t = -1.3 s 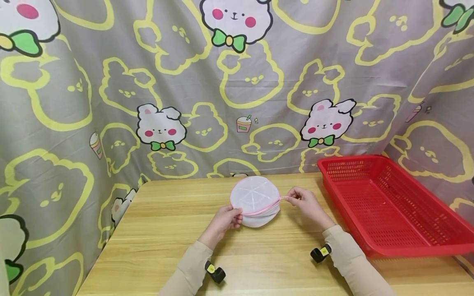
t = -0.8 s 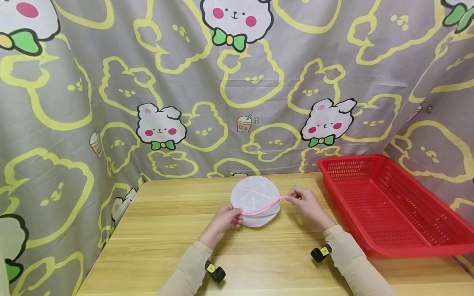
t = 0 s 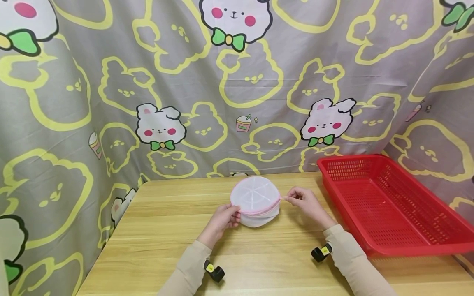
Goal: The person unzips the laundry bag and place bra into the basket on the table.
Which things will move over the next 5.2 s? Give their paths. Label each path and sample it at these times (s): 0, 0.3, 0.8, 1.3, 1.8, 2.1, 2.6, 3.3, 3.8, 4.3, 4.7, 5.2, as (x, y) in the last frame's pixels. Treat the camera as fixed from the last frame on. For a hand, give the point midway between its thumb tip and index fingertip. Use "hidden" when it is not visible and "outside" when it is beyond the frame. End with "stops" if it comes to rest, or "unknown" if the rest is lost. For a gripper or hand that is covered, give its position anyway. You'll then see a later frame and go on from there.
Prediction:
left hand: (241, 211) (240, 208) (238, 208) (238, 206) (236, 205) (236, 206) (235, 206) (236, 207) (236, 208) (236, 207) (233, 204) (229, 202)
right hand: (287, 199) (285, 201) (280, 204) (277, 207) (274, 210) (274, 209) (276, 209) (279, 206) stops

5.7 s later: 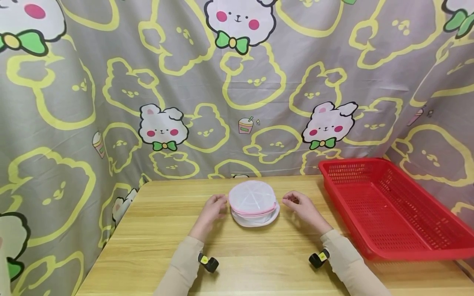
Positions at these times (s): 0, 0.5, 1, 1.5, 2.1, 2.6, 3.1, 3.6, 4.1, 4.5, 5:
left hand: (225, 198) (229, 192) (230, 193) (230, 196) (232, 202) (232, 204) (233, 208) stops
right hand: (284, 201) (281, 198) (276, 197) (276, 194) (276, 194) (278, 193) (280, 190) (277, 188) (263, 197) (255, 210) (251, 210)

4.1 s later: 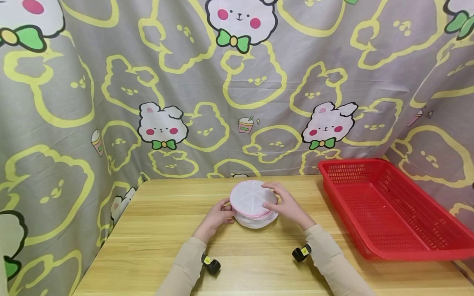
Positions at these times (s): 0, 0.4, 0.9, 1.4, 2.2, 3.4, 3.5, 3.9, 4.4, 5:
right hand: (263, 197) (255, 210) (251, 210) (251, 210) (252, 206) (260, 195) (261, 194) (265, 190) (272, 184) (279, 181)

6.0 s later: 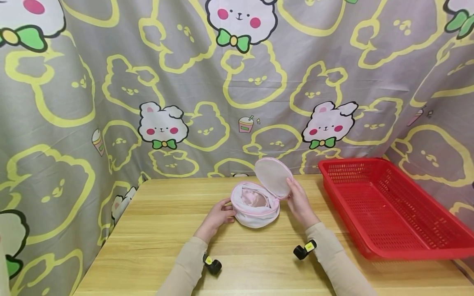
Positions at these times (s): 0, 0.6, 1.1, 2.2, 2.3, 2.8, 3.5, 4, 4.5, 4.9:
right hand: (287, 175) (292, 175) (296, 175) (299, 183) (300, 184) (301, 186) (308, 187) (314, 187) (315, 186) (309, 183)

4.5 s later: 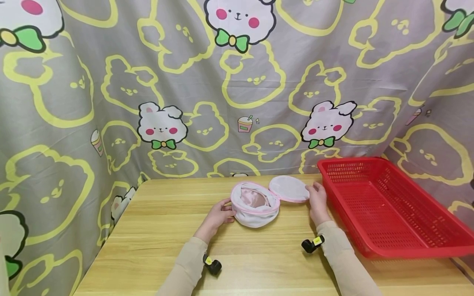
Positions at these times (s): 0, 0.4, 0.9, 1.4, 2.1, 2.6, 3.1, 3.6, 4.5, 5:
right hand: (314, 185) (308, 182) (301, 179) (289, 176) (267, 180) (256, 185) (257, 190) (255, 194) (248, 201) (248, 202)

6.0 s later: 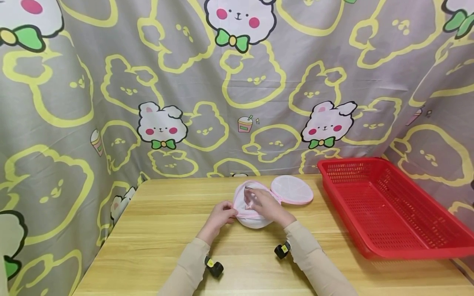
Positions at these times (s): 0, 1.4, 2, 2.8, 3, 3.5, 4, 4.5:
left hand: (236, 213) (238, 213) (237, 214) (238, 210) (239, 206) (240, 203) (237, 201) (235, 201)

